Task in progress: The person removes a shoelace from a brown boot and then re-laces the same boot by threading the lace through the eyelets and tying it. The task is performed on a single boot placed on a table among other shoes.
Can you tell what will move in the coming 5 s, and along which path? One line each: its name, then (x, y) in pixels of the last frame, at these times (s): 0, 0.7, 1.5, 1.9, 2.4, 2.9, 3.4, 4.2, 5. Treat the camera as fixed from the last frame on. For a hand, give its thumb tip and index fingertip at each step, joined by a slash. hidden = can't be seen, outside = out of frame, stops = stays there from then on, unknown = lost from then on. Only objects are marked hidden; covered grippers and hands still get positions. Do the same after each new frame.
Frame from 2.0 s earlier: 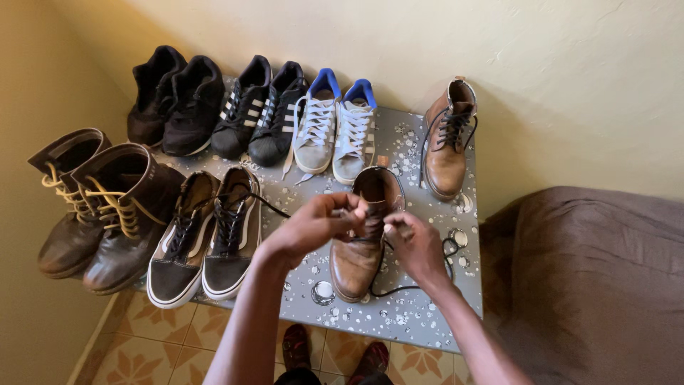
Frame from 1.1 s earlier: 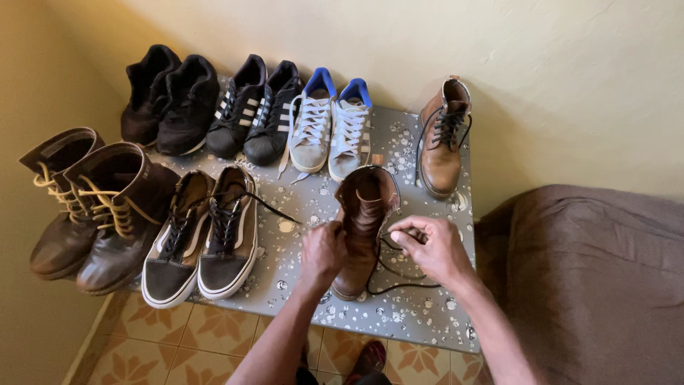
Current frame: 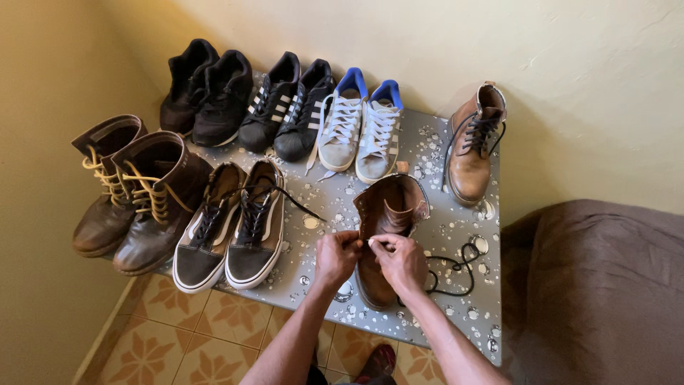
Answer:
black shoelace: (444, 272) (421, 258) (384, 241) (432, 259) (420, 266) (424, 270) (401, 254) (421, 275) (420, 268)
left hand: (359, 242)/(357, 232) (340, 223)/(345, 223) (269, 127)/(271, 129) (368, 177)/(371, 154) (405, 227)/(410, 233) (398, 245)/(408, 251) (386, 218)/(403, 216) (419, 236)/(418, 212) (421, 233)/(422, 228)
right hand: (372, 242)/(375, 241) (392, 259)/(398, 247) (434, 276)/(442, 265) (403, 302)/(410, 292) (444, 280)/(429, 270) (442, 245)/(432, 239) (411, 288)/(404, 283) (425, 238)/(417, 233) (430, 206)/(428, 212)

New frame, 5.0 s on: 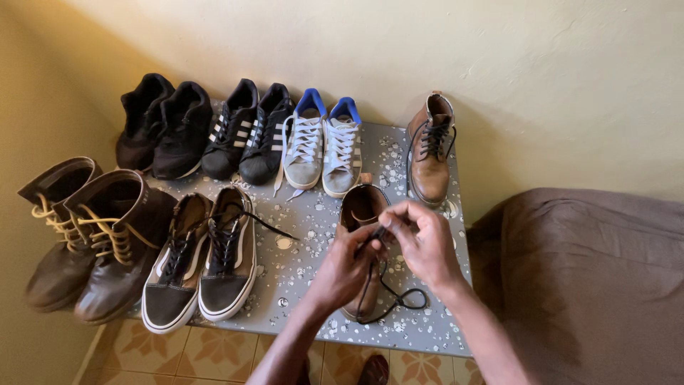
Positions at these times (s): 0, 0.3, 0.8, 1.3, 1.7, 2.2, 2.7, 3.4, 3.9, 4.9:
black shoelace: (382, 276) (379, 257) (387, 229) (387, 184) (438, 91) (461, 57) (485, 21) (482, 63) (504, 37) (531, 80)
brown leather ankle boot: (362, 253) (362, 253) (367, 257) (363, 256) (362, 256) (364, 255) (371, 254) (452, 283) (392, 241) (380, 250)
left hand: (379, 242)/(381, 236) (376, 243)/(377, 250) (363, 253)/(358, 232) (364, 315)/(336, 258) (351, 312)/(329, 258) (371, 314)/(334, 258) (371, 295)/(343, 247) (414, 168)/(359, 90) (378, 222)/(348, 184) (368, 271)/(351, 253)
right hand: (383, 215)/(383, 220) (385, 177)/(389, 184) (393, 112)/(404, 125) (399, 26)/(406, 41) outside unknown

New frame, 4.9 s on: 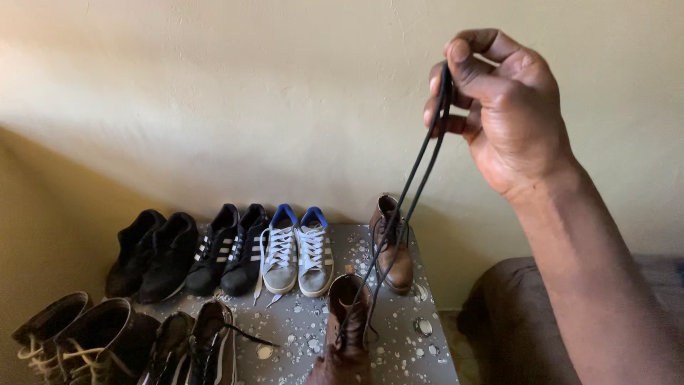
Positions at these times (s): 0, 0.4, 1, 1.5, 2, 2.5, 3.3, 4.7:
black shoelace: (399, 214) (414, 291) (409, 304) (391, 291) (386, 234) (368, 204) (369, 175) (368, 336)
left hand: (357, 349)/(340, 334) (351, 349)/(344, 339) (340, 340)/(337, 334) (344, 332)/(343, 327) (375, 274)/(368, 297) (382, 127)/(384, 144) (374, 56)/(368, 66) (262, 282)/(258, 285)
right hand: (450, 55)/(452, 62) (412, 184)/(410, 188) (401, 223)/(401, 226) (390, 193)/(390, 198) (395, 113)/(399, 118) (365, 41)/(372, 48) (368, 29)/(371, 40) (446, 288)/(442, 287)

